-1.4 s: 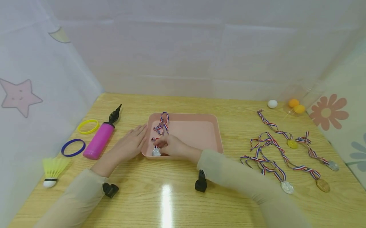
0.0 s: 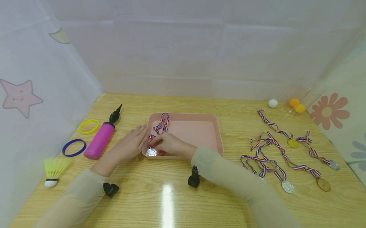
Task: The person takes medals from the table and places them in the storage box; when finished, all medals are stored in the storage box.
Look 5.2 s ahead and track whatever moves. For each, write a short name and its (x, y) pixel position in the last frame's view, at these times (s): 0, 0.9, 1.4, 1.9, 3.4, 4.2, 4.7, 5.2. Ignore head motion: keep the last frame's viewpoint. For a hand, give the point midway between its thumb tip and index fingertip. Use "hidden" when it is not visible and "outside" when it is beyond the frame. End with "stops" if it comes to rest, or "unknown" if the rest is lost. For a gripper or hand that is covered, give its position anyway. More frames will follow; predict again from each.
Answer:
silver medal with striped ribbon: (262, 179) (262, 179) (262, 179) (261, 183) (261, 169) (265, 151) (273, 121) (257, 96)
right hand: (148, 147) (211, 138) (246, 164) (258, 180) (253, 158) (256, 141) (266, 111) (256, 86)

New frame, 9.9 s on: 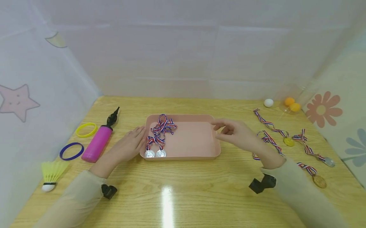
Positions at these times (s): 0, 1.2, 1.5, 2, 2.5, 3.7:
silver medal with striped ribbon: hidden (285, 184) (284, 184) (284, 170) (286, 156) (260, 110)
right hand: (208, 130) (278, 178) (278, 178) (277, 160) (278, 146) (259, 100)

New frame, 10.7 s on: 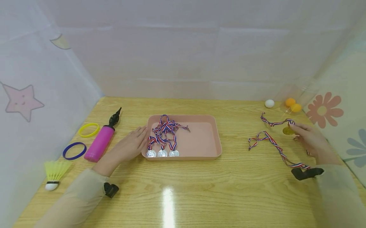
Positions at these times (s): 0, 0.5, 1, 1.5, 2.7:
gold medal with striped ribbon: (288, 130) (276, 126) (261, 120) (243, 112) (189, 133)

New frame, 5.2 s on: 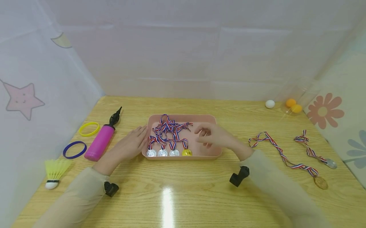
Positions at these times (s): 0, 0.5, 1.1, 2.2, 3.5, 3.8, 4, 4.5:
silver medal with striped ribbon: (331, 163) (331, 163) (331, 163) (331, 165) (328, 159) (333, 146) (332, 141) (317, 127)
right hand: (192, 137) (242, 125) (314, 131) (322, 162) (323, 149) (330, 136) (328, 130) (312, 115)

